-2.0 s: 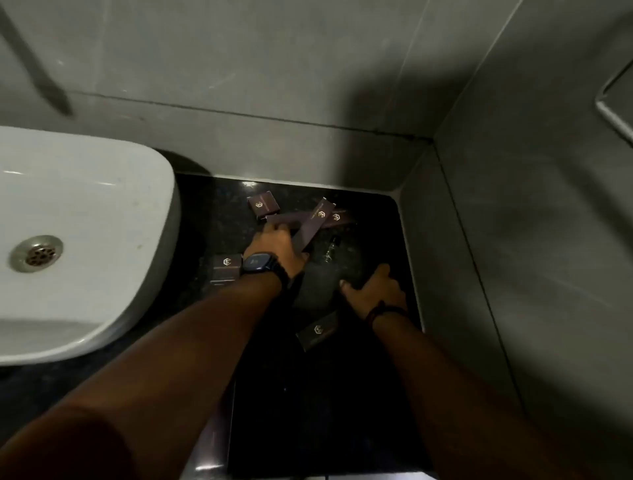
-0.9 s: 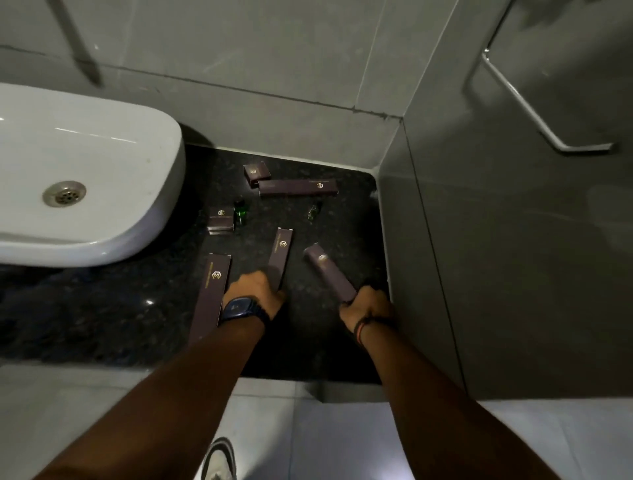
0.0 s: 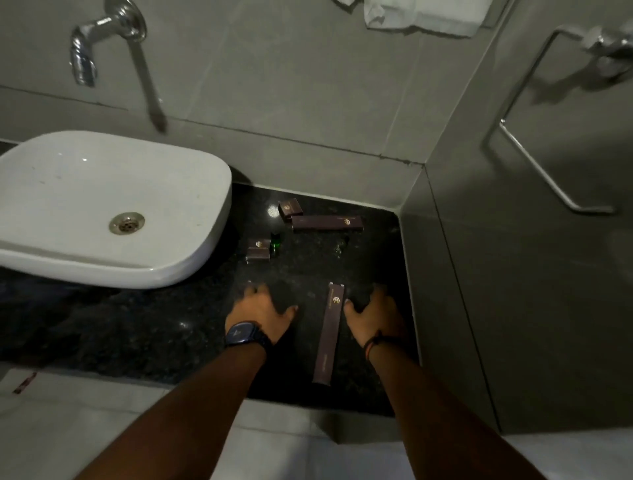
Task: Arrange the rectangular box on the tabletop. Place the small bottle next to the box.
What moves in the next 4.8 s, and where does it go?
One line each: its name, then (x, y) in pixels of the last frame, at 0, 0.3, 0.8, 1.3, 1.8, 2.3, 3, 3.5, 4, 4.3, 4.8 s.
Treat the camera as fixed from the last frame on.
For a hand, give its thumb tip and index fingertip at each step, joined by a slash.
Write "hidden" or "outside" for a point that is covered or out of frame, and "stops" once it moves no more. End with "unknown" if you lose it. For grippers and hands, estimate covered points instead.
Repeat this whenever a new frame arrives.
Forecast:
wide long maroon box: (327, 223) (327, 223) (317, 224) (322, 217) (290, 298) (286, 313) (286, 328) stops
small green bottle: (276, 242) (276, 242) (276, 242) (276, 242) (276, 242) (276, 242) (276, 242) (276, 242) (279, 235) (326, 237) (344, 244)
small yellowish bottle: (340, 246) (340, 246) (340, 246) (340, 246) (340, 246) (340, 246) (340, 246) (340, 246) (341, 238) (370, 240) (374, 249)
left hand: (297, 307)/(269, 290) (283, 276)/(261, 258) (303, 254)/(290, 259) (296, 249)/(284, 250) (255, 298)/(234, 284) (260, 335)/(235, 313) (255, 317)/(230, 302) (282, 252)/(267, 237) (286, 237)/(279, 235) (333, 243)/(326, 238) (349, 252)/(344, 240)
right hand: (346, 300)/(373, 289) (319, 250)/(336, 250) (324, 223)/(320, 210) (329, 218)/(320, 204) (290, 308)/(279, 299) (280, 318)/(282, 295) (264, 344)/(273, 317) (338, 255)/(347, 244) (336, 241)/(345, 238) (363, 245)/(367, 243) (365, 256)/(370, 252)

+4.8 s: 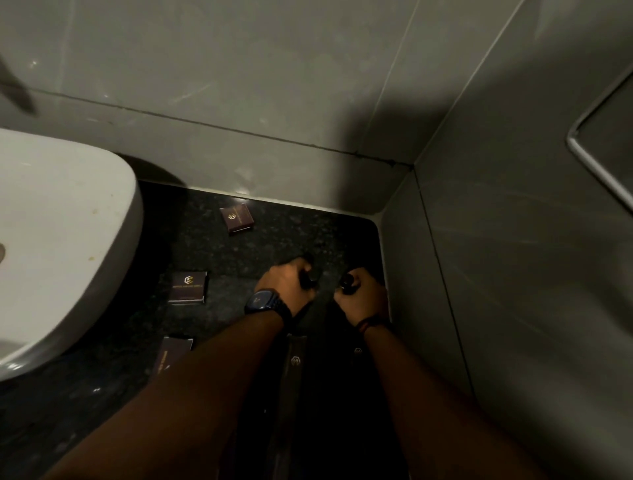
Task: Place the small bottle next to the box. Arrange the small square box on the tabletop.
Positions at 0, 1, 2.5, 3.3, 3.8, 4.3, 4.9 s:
narrow long maroon box: (290, 401) (299, 399) (300, 413) stops
narrow long maroon box: hidden (348, 395) hidden hidden hidden hidden (357, 376)
small square maroon box: (188, 287) (188, 287) hidden (204, 293) (205, 291) stops
small square maroon box: (236, 218) (236, 218) (238, 245) (255, 292) (243, 289) stops
left hand: (315, 289)/(309, 270) (319, 408)/(289, 371) (204, 287)/(196, 264) (202, 307)/(197, 283) (212, 317)/(196, 261) (199, 308)/(195, 271) (192, 357)/(171, 316)
right hand: (337, 289)/(343, 283) (329, 426)/(354, 391) (241, 262)/(240, 238) (263, 310)/(263, 279) (245, 310)/(250, 274) (242, 312)/(248, 272) (209, 341)/(233, 313)

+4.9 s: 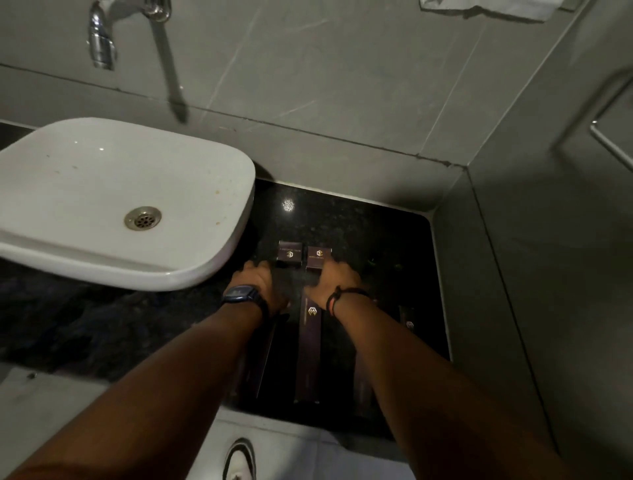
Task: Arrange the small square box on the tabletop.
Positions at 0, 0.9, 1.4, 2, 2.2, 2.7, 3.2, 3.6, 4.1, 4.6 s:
narrow long maroon box: (411, 338) (411, 338) (405, 359) (407, 367) (413, 366) (413, 366) (413, 366) hidden hidden hidden
wide long maroon box: (259, 346) (269, 332) (247, 323) stops
small square maroon box: (318, 257) (318, 257) (318, 257) (318, 257) (318, 257) (318, 257) (318, 257) (320, 258) (330, 264) (330, 264)
left hand: (291, 295)/(272, 269) (285, 348)/(254, 320) (384, 366)/(354, 342) (392, 366)/(357, 343) (392, 332)/(362, 311) (382, 268)/(375, 248) (387, 264)/(381, 246) (297, 257)/(290, 230) (316, 264)/(286, 234) (308, 278)/(294, 235)
right hand: (303, 285)/(318, 270) (293, 347)/(330, 314) (395, 356)/(430, 342) (390, 365)/(422, 347) (399, 325)/(428, 314) (391, 265)/(408, 246) (401, 267)/(413, 257) (322, 266)/(327, 239) (324, 270)/(333, 254) (324, 269)/(332, 254)

